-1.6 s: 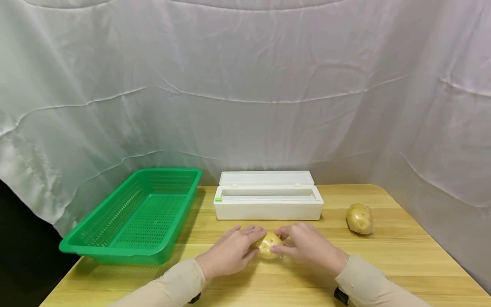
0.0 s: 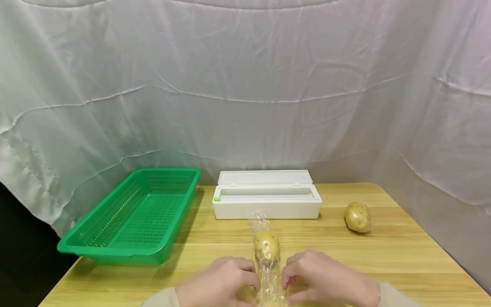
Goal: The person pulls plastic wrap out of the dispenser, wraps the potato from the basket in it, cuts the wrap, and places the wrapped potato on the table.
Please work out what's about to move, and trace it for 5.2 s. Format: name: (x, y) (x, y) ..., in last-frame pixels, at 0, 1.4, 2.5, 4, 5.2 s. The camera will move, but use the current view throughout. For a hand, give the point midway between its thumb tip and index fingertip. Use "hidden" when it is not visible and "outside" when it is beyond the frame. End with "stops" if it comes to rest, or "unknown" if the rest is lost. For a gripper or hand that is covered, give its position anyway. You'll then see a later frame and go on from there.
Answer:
left hand: (260, 299) (260, 295) (259, 257) (258, 234) (266, 243)
right hand: (287, 295) (287, 294) (282, 259) (276, 236) (273, 236)

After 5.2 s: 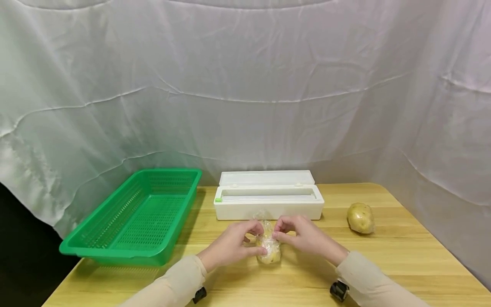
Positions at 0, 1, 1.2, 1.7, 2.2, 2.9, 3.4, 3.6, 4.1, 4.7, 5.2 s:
left hand: (267, 245) (265, 245) (265, 243) (265, 248) (266, 251) (268, 251) (259, 242) (264, 245) (264, 264) (262, 285) (263, 267)
right hand: (275, 237) (276, 240) (276, 241) (274, 243) (274, 248) (275, 239) (276, 244) (278, 247) (284, 268) (286, 294) (283, 277)

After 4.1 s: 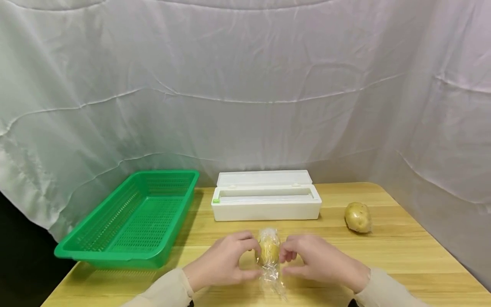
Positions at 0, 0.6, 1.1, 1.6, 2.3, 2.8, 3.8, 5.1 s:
yellow potato in clear plastic wrap: (269, 250) (268, 249) (269, 249) (268, 247) (269, 249) (269, 250) (268, 250) (269, 239)
left hand: (263, 265) (260, 285) (261, 267) (262, 247) (262, 243) stops
right hand: (283, 268) (284, 295) (282, 277) (280, 249) (276, 242) (274, 244) (272, 247) (272, 238)

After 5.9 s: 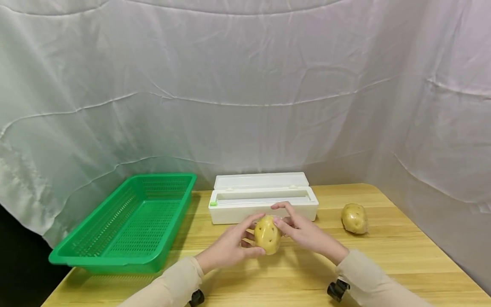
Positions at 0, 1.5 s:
yellow potato in clear plastic wrap: (267, 235) (286, 230)
right hand: (273, 217) (288, 222)

